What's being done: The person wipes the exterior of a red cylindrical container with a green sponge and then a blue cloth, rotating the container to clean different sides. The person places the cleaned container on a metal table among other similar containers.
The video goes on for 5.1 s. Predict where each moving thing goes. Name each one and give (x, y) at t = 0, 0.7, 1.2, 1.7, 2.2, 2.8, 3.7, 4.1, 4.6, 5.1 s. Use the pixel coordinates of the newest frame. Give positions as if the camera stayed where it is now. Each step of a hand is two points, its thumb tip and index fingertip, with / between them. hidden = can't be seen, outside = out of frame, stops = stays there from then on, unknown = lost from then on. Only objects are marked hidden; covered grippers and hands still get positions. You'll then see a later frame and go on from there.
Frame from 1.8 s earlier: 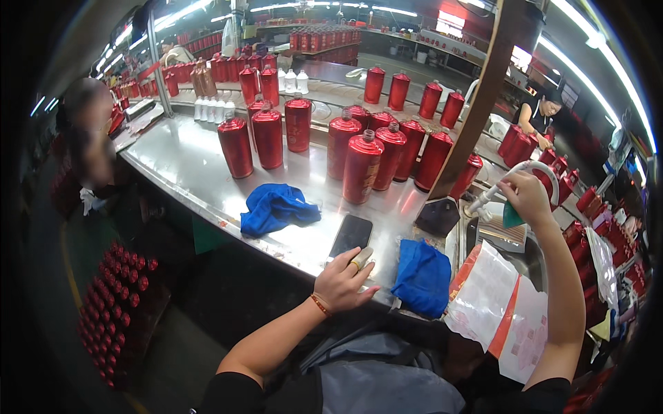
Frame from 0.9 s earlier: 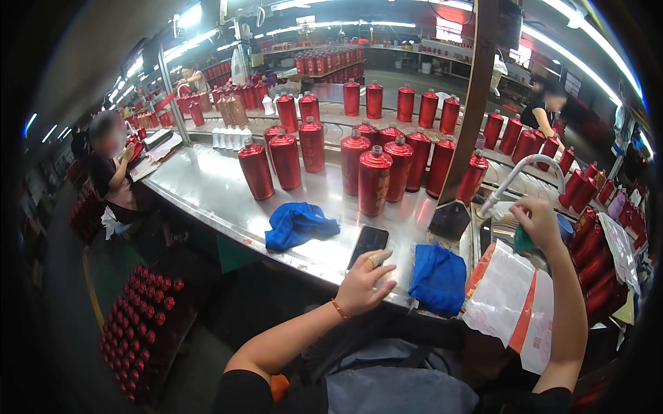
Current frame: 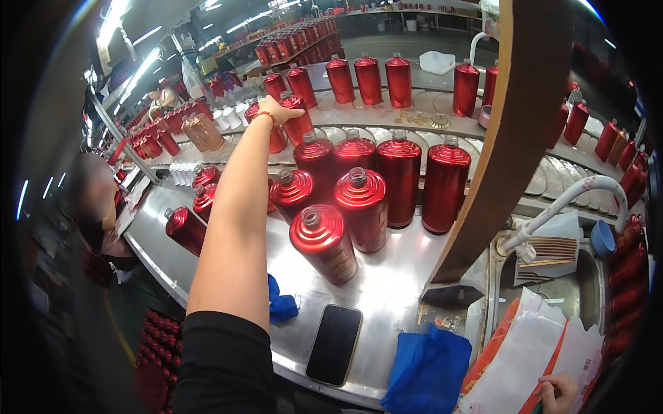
red metallic bottle: (296, 120) (279, 88) (333, 362) (423, 357) (422, 363) (421, 365) (443, 358) stops
green squeegee: (538, 408) (558, 398) (520, 408) (557, 333) (548, 306) (549, 294) (563, 348) (561, 340) (569, 334) (537, 406)
white cover paper: (515, 357) (515, 357) (515, 357) (515, 357) (515, 357) (515, 357) (515, 357) (515, 360) (517, 362) (503, 389)
left hand: (304, 114)/(269, 100) (245, 61)/(246, 58) (284, 312)/(343, 278) (441, 302)/(440, 299) (447, 319)/(438, 303) (442, 317)/(437, 308) (376, 309)/(381, 277) (317, 347)/(324, 313) (318, 348)/(329, 320) (312, 346)/(326, 321)
right hand: (546, 379)/(542, 380) (569, 358)/(564, 360) (517, 384)/(525, 369) (551, 307)/(556, 296) (538, 287)/(537, 279) (537, 281)/(538, 270) (557, 325)/(564, 314) (559, 317)/(563, 310) (569, 309)/(569, 303) (524, 387)/(533, 365)

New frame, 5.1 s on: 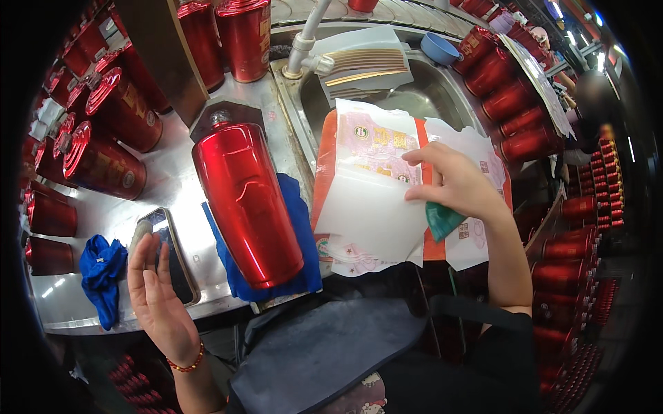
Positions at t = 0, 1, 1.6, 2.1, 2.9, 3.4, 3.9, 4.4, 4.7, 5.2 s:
green squeegee: (442, 219) (423, 271) (408, 291) (409, 274) (393, 283) (478, 280) (468, 279) (476, 285) (424, 272) (395, 294)
gold label decal: hidden (375, 222) (375, 222) (374, 219) (346, 221) (476, 217) (462, 217) (475, 222) (407, 205) (370, 222)
pink and gold printed decal sheet: (378, 147) (378, 147) (378, 147) (378, 147) (378, 147) (367, 175) (370, 174) (384, 163) (385, 128) (409, 133)
left hand: (139, 272)/(138, 239) (140, 288)/(140, 259) (149, 287)/(150, 257) (304, 336)/(297, 312) (347, 256)/(357, 230) (358, 246)/(362, 236) (362, 250)/(361, 244) (374, 210)/(379, 204) (391, 124)/(390, 115) (382, 136)/(380, 132)
right hand: (407, 204)/(400, 176) (413, 250)/(419, 241) (394, 263)/(411, 229) (409, 236)/(410, 224) (390, 246)/(393, 235) (491, 238)/(490, 229) (479, 238)/(481, 231) (487, 243)/(491, 236) (429, 234)/(433, 224) (381, 262)/(398, 233)

